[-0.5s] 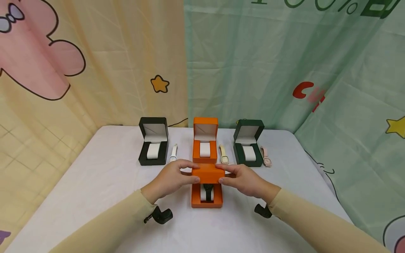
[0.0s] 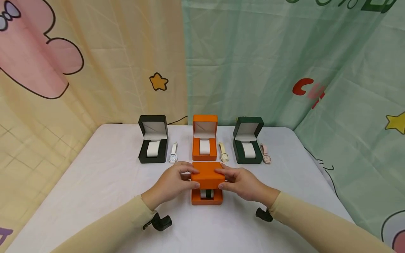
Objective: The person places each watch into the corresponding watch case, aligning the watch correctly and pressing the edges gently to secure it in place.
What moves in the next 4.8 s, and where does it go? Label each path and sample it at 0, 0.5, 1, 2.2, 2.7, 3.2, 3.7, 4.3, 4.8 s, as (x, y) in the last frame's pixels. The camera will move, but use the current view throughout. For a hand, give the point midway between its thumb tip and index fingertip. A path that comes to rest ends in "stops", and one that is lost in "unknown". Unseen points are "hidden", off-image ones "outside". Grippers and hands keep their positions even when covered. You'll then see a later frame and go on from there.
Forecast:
left hand: (199, 180) (199, 190) (199, 197) (199, 200) (195, 195) (167, 159) (152, 147) (150, 148) (152, 150)
right hand: (215, 179) (215, 188) (214, 194) (214, 196) (216, 186) (208, 161) (183, 145) (174, 152) (170, 159)

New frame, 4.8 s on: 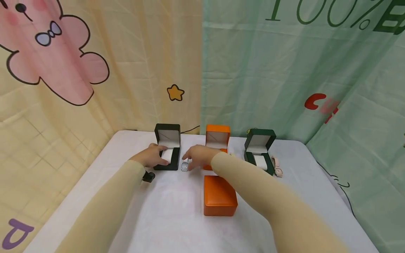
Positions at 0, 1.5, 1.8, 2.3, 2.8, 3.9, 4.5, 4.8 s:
white wristwatch: (185, 166) (183, 166) (182, 165) (183, 164) (184, 157) (187, 152) (188, 150) (189, 148)
right hand: (183, 166) (181, 168) (181, 169) (182, 166) (182, 159) (184, 155) (185, 153) (186, 151)

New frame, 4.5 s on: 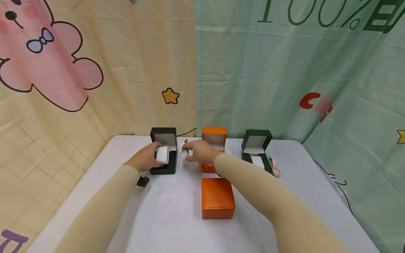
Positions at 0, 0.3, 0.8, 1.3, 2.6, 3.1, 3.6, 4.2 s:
white watch cushion: (163, 155) (164, 153) (169, 151) (175, 148) (188, 146) (191, 144) stops
white wristwatch: (184, 153) (185, 151) (188, 148) (191, 148) (199, 148) stops
left hand: (160, 157) (162, 155) (167, 152) (174, 150) (188, 149) (190, 145) stops
right hand: (182, 157) (183, 154) (185, 151) (188, 150) (196, 152) stops

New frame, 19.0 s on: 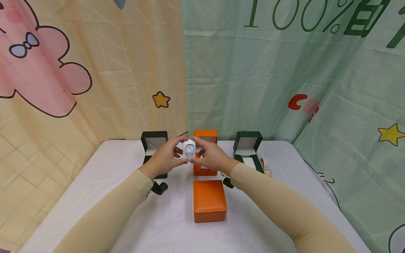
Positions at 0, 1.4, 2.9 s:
white watch cushion: (189, 149) (185, 151) (155, 153)
white wristwatch: (190, 148) (183, 149) (155, 151)
left hand: (187, 151) (180, 151) (150, 154)
right hand: (186, 150) (183, 153) (156, 155)

